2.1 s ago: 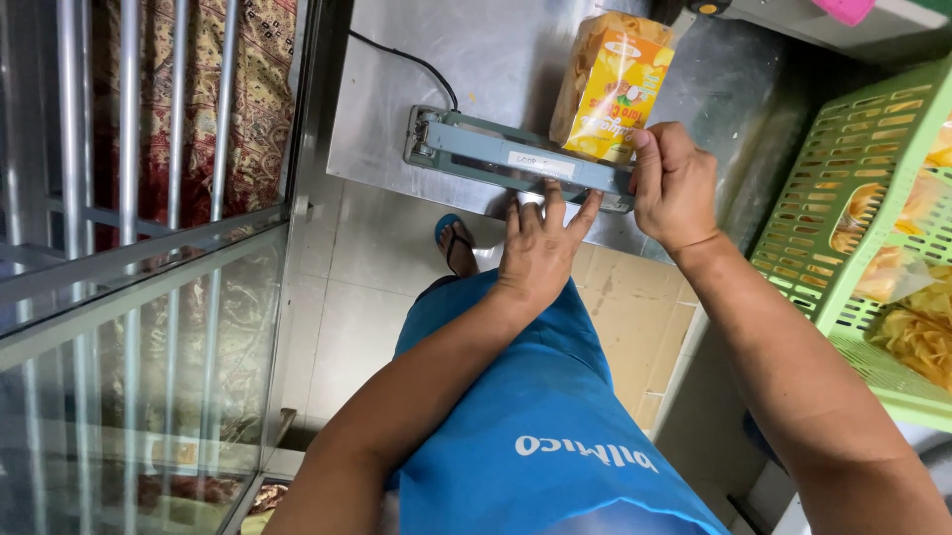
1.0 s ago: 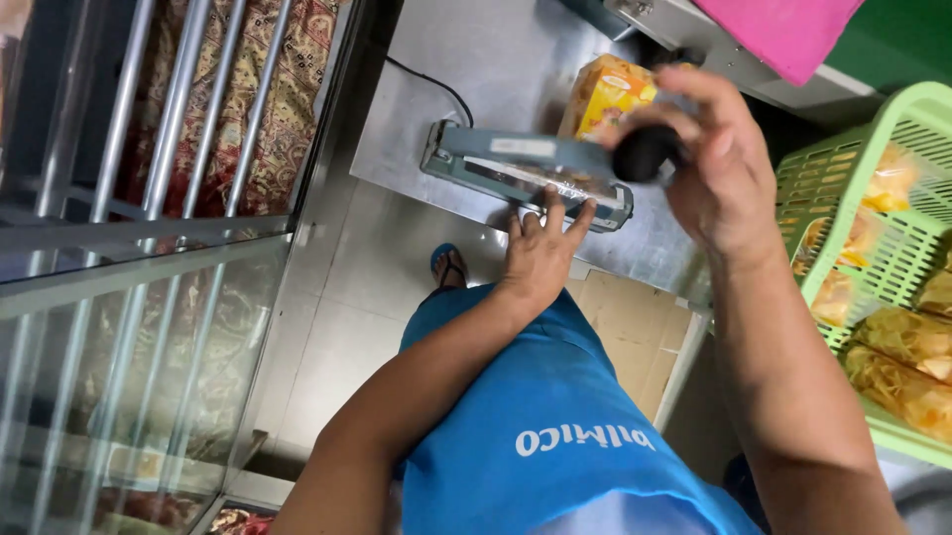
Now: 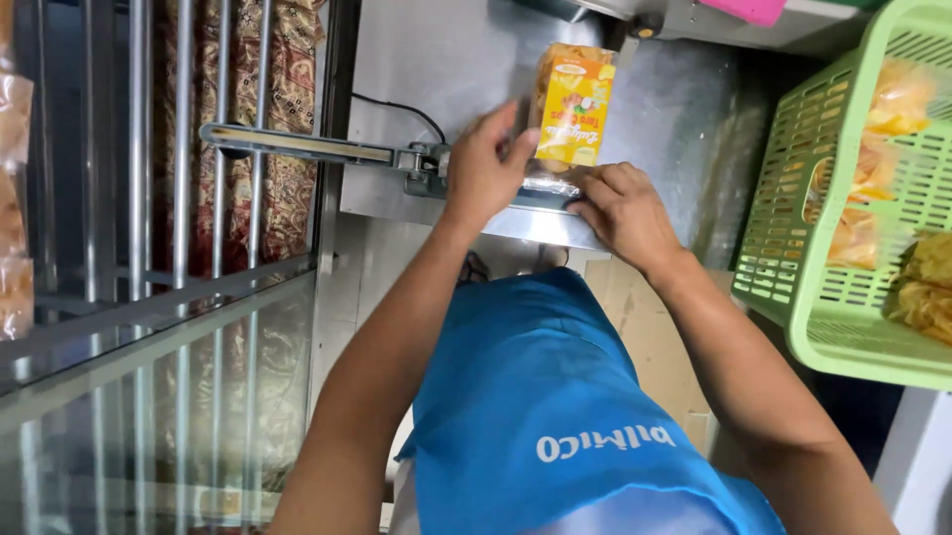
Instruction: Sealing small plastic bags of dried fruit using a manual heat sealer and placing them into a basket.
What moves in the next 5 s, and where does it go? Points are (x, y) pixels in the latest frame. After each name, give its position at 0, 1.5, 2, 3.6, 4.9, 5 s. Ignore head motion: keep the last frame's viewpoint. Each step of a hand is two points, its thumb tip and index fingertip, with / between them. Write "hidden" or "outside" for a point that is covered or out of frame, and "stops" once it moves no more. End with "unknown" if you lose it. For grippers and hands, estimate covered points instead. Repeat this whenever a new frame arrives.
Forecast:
yellow-labelled plastic bag of chips: (573, 107) (625, 58) outside (850, 289) stops
yellow-labelled plastic bag of chips: (931, 259) (931, 259) hidden outside outside outside
left hand: (540, 136)/(518, 106) (634, 87)/outside (804, 307)/(817, 164) (794, 39)/outside outside outside
right hand: (573, 200)/(575, 181) (644, 208)/(676, 164) (932, 340)/outside outside outside outside

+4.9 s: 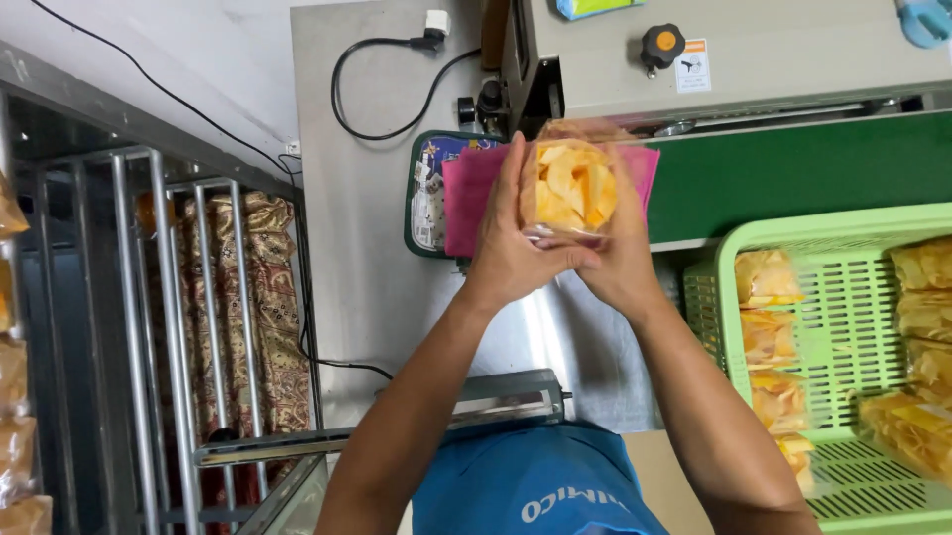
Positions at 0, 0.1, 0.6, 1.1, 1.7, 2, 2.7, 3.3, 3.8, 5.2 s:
yellow-labelled plastic bag of chips: (573, 186) (570, 191) (560, 205) (553, 210) (552, 244) (551, 242) (543, 217) (540, 216) (531, 224) (539, 249)
left hand: (599, 272)/(511, 140) (600, 268)/(506, 132) (591, 279)/(502, 149) (580, 276)/(502, 155) (555, 282)/(535, 182) (555, 281)/(530, 182) (547, 264)/(497, 175) (538, 244)/(532, 216) (533, 241)/(522, 224) (539, 234)/(536, 190)
right hand: (536, 249)/(607, 135) (540, 242)/(603, 140) (548, 255)/(589, 167) (544, 264)/(570, 177) (620, 206)/(644, 181) (616, 225)/(632, 172) (592, 267)/(610, 177) (562, 243)/(575, 212) (551, 234)/(565, 216) (555, 258)/(559, 240)

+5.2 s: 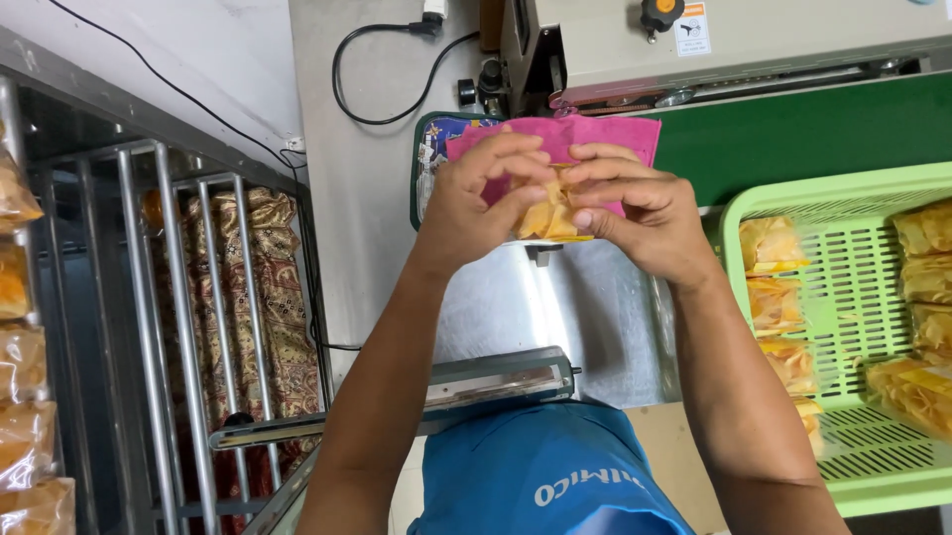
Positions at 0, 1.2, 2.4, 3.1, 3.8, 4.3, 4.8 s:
yellow-labelled plastic bag of chips: (550, 205) (554, 201) (556, 199) (546, 190) (552, 209) (554, 247) (522, 353)
left hand: (549, 196)/(545, 150) (566, 227)/(533, 202) (571, 201)/(560, 161) (531, 179)/(532, 172) (533, 186)/(531, 182) (527, 231)/(527, 237) (506, 315)/(501, 313)
right hand: (565, 219)/(569, 201) (574, 186)/(579, 178) (570, 178)/(570, 155) (573, 161)/(563, 164) (584, 178)/(581, 181) (580, 221)/(574, 220) (541, 311)/(540, 316)

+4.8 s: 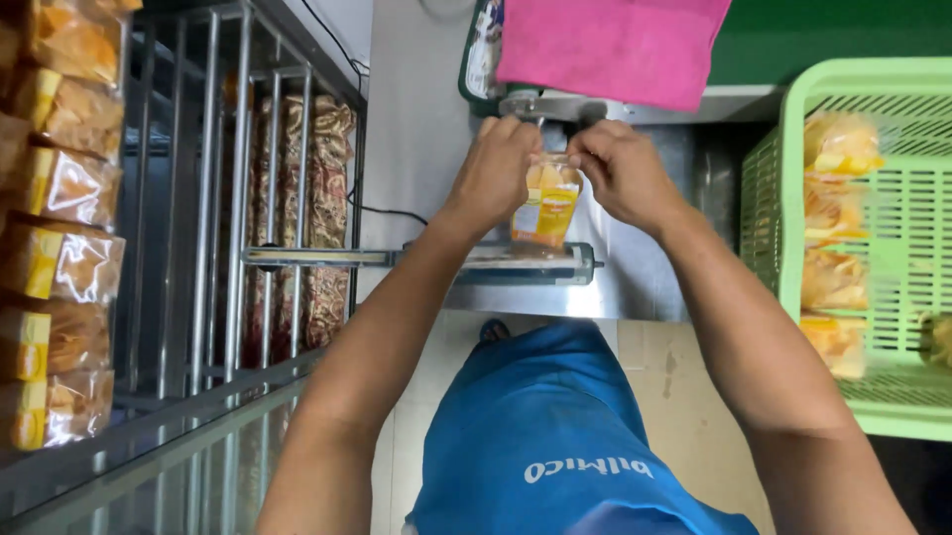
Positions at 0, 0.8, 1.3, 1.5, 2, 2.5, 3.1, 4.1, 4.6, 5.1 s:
blue-grey heat sealer lever arm: (324, 257) (324, 257) (324, 257) (324, 257) (324, 257) (324, 257) (314, 253) (489, 253) stops
yellow-labelled plastic bag of chips: (546, 201) (524, 190) (526, 195) (526, 194) (523, 197) (525, 191) stops
left hand: (536, 157)/(532, 153) (510, 250)/(511, 253) (507, 265)/(509, 263) (507, 270)/(509, 268) (504, 288)/(506, 265) (522, 298)/(528, 266) (533, 300)/(533, 272) (524, 311)/(533, 269) stops
right hand: (573, 154)/(570, 160) (543, 251)/(538, 257) (539, 263)/(536, 264) (539, 264)/(535, 264) (538, 268)/(536, 268) (545, 269)/(543, 267) (370, 279)/(347, 228) (531, 231)/(565, 234) (540, 225)/(564, 237) (543, 223)/(569, 246)

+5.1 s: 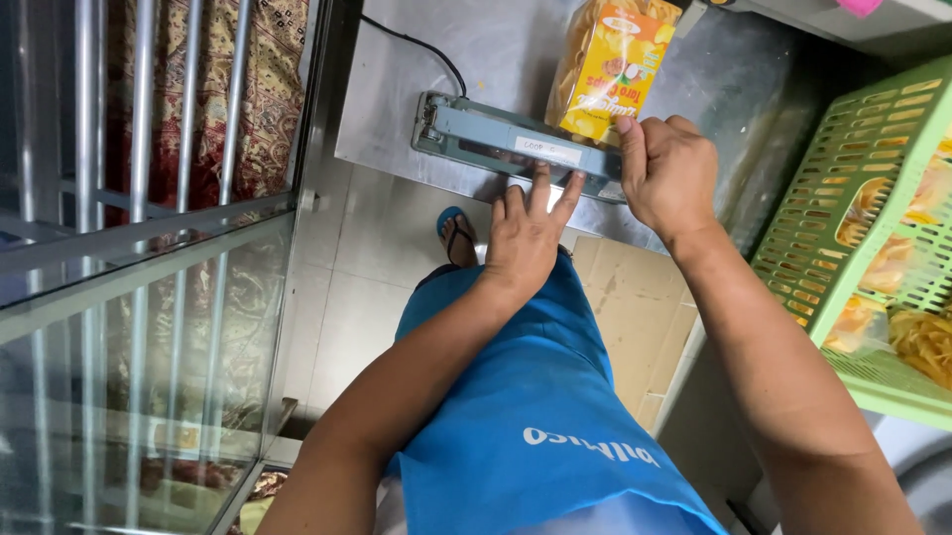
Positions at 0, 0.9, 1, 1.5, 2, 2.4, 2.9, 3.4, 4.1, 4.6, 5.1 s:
blue-grey heat sealer lever arm: (538, 144) (537, 145) (538, 144) (537, 145) (543, 144) (445, 124) (307, 94) stops
yellow-labelled plastic bag of chips: (613, 70) (613, 68) (613, 67) (613, 67) (611, 67) (584, 103) (605, 71) (617, 72) (621, 70) (620, 70) (631, 0)
left hand: (551, 222)/(580, 175) (553, 218)/(582, 176) (552, 218)/(581, 175) (553, 217)/(582, 174) (555, 214)/(583, 173) (547, 214)/(578, 169) (550, 215)/(560, 197) (609, 113)/(564, 35) (639, 97)/(575, 23) (634, 97)/(571, 23) (637, 49)/outside
right hand: (623, 122)/(637, 160) (630, 120)/(641, 163) (630, 120)/(641, 163) (633, 120)/(641, 164) (636, 128)/(636, 152) (569, 162)/(454, 12) (351, 155)/(333, 99) (597, 185)/(605, 163) (614, 179)/(607, 167) (614, 170)/(609, 161) (673, 143)/(704, 114)

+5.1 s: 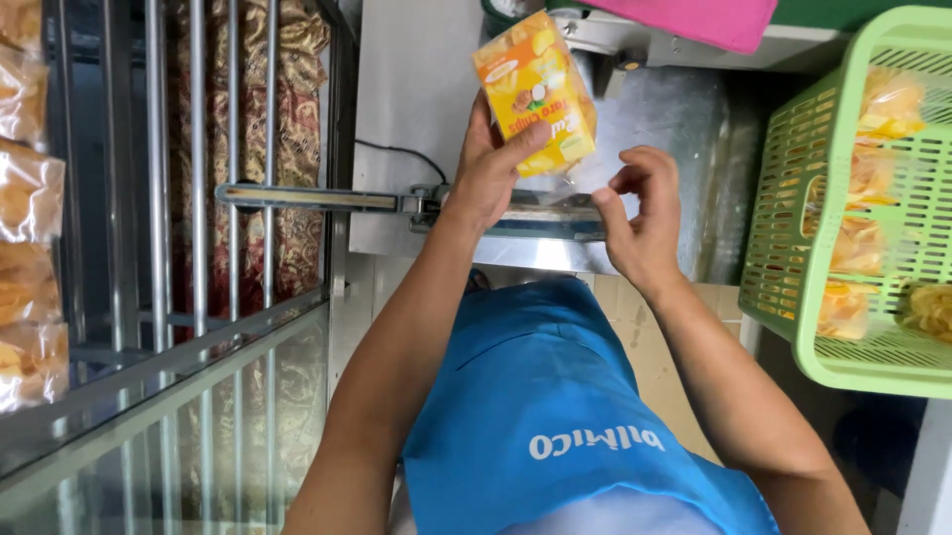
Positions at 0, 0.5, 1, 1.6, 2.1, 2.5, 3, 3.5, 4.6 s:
yellow-labelled plastic bag of chips: (535, 95) outside outside (951, 131) stops
yellow-labelled plastic bag of chips: (930, 309) (930, 309) (930, 309) (930, 309) outside outside outside outside outside
left hand: (546, 128)/(521, 81) (656, 242)/(664, 160) (620, 241)/(619, 183) (655, 205)/(639, 155) (704, 159)/(697, 117) (669, 130)/(674, 83) outside outside outside
right hand: (602, 188)/(622, 161) outside outside outside outside outside outside outside outside

